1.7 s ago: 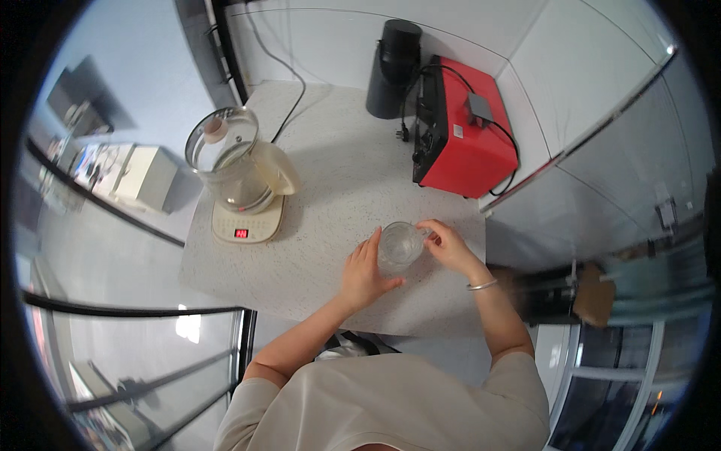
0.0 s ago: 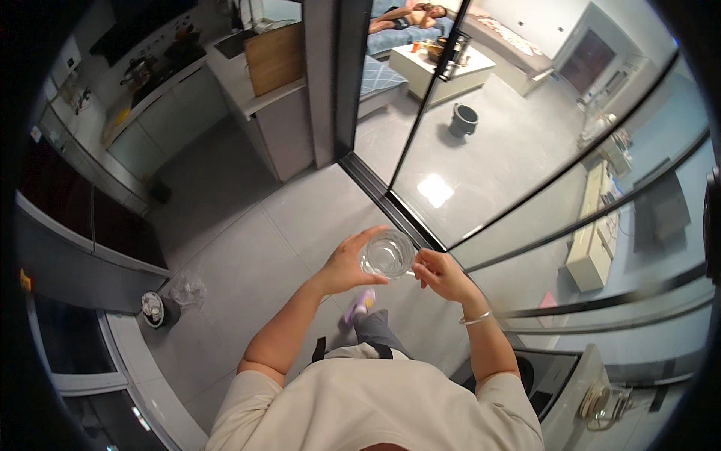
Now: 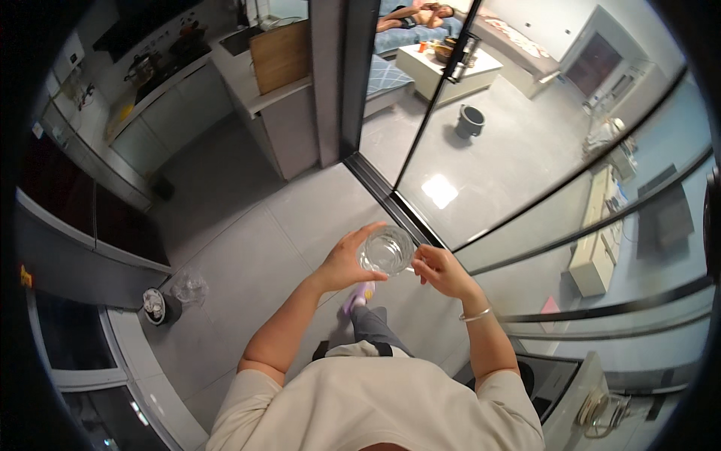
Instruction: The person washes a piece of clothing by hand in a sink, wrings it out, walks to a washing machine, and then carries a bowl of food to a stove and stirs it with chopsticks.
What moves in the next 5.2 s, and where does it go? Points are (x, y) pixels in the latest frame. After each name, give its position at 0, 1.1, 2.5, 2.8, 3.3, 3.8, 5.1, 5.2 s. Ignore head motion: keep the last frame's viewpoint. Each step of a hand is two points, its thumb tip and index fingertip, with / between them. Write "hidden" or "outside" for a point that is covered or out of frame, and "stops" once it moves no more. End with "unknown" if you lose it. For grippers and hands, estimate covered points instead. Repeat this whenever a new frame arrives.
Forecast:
clear glass mug: (388, 251) (374, 45) (456, 31) (453, 33) (436, 48) (431, 52) hidden hidden
left hand: (384, 279)/(384, 223) (372, 61)/(373, 45) (452, 39)/(455, 32) (449, 40)/(448, 35) (432, 53)/(431, 49) (426, 56)/(428, 52) (425, 59)/(425, 63) (436, 67)/(441, 71)
right hand: (413, 261)/(418, 266) (392, 60)/(390, 63) (463, 44)/(462, 46) (458, 44)/(458, 46) (441, 58)/(440, 60) (436, 63)/(436, 64) (430, 52)/(427, 54) (434, 57)/(432, 60)

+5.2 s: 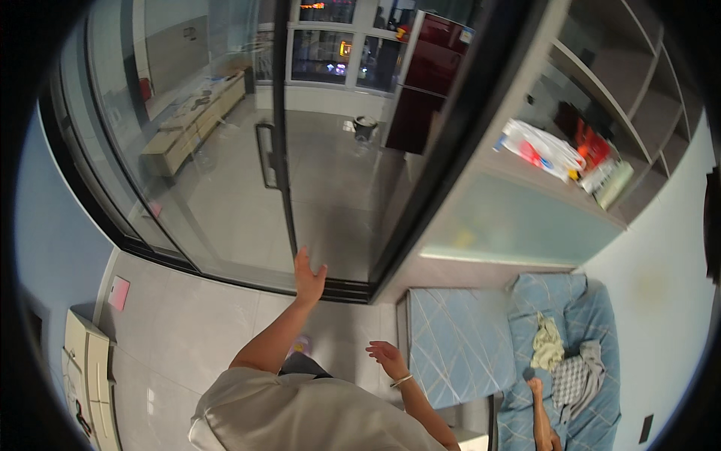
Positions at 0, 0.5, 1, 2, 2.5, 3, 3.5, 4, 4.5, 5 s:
left hand: (325, 267)/(308, 249) (288, 218)/(277, 200) (410, 322)/(421, 308) outside outside outside outside outside outside outside
right hand: (374, 352)/(371, 344) (298, 260)/(296, 249) (391, 330)/(400, 320) outside unknown

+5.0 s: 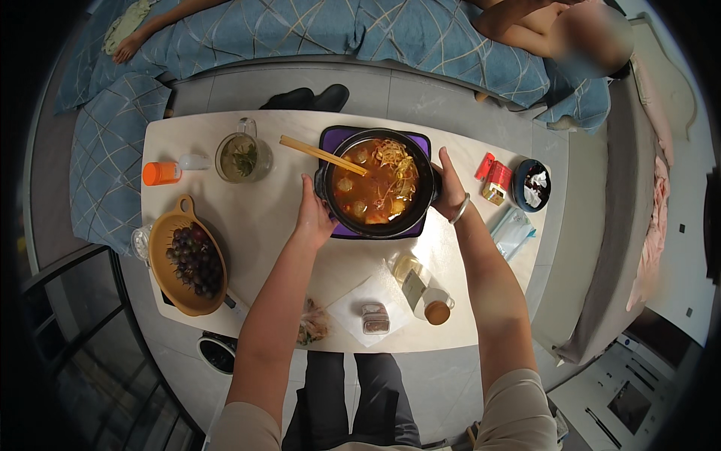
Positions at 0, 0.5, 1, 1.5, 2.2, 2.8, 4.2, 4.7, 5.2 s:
black pot of noodle soup: (379, 184) (378, 184) (377, 194) (340, 351) outside outside (78, 392) hidden hidden
left hand: (301, 174)/(337, 178) (305, 175)/(338, 178) (293, 184)/(334, 185) (237, 312)/(293, 293) outside outside (77, 380)/(82, 374) (52, 335)/(55, 327) unknown
right hand: (445, 147)/(410, 161) (442, 149)/(410, 161) (450, 157)/(418, 169) (475, 266)/(424, 266) outside outside (72, 375)/(77, 372) unknown

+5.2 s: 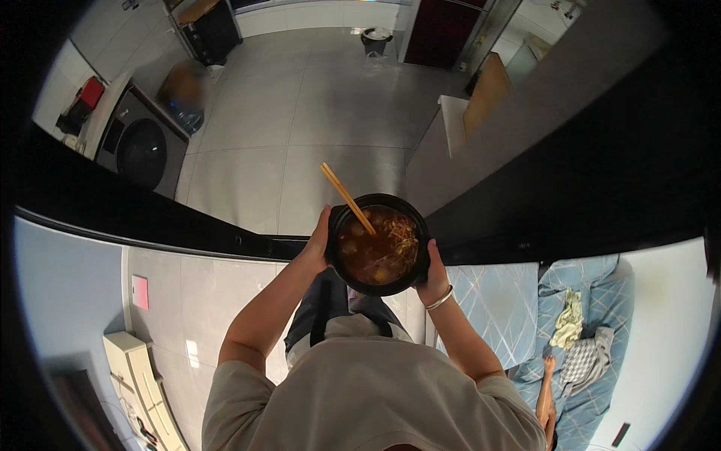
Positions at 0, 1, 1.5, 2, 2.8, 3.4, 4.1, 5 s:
black pot of noodle soup: (377, 245) (318, 137) (333, 71) (384, 22) (502, 61) (530, 123) (529, 130) (529, 131)
pair of wooden chopsticks: (348, 198) (348, 198) (348, 198) (348, 198) (348, 198) (348, 198) (348, 198) (487, 129)
left hand: (326, 204)/(357, 216) (272, 141)/(296, 139) (291, 74)/(311, 77) (359, 12)/(373, 22) (510, 53)/(502, 69) (549, 129)/(536, 133) (548, 140)/(533, 142) (540, 126)/(535, 128)
right hand: (432, 240)/(411, 238) (357, 115)/(344, 126) (368, 64)/(355, 70) (412, 31)/(402, 32) (507, 90)/(503, 87) (515, 137)/(518, 138) (522, 144)/(518, 150) (526, 107)/(525, 107)

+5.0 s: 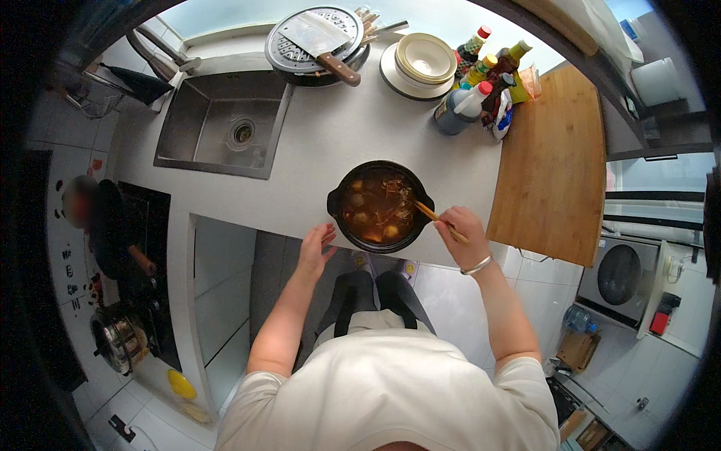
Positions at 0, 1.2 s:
left hand: (322, 225)/(330, 224) (358, 258)/(363, 258)
right hand: (439, 223)/(442, 222) (428, 247)/(431, 237)

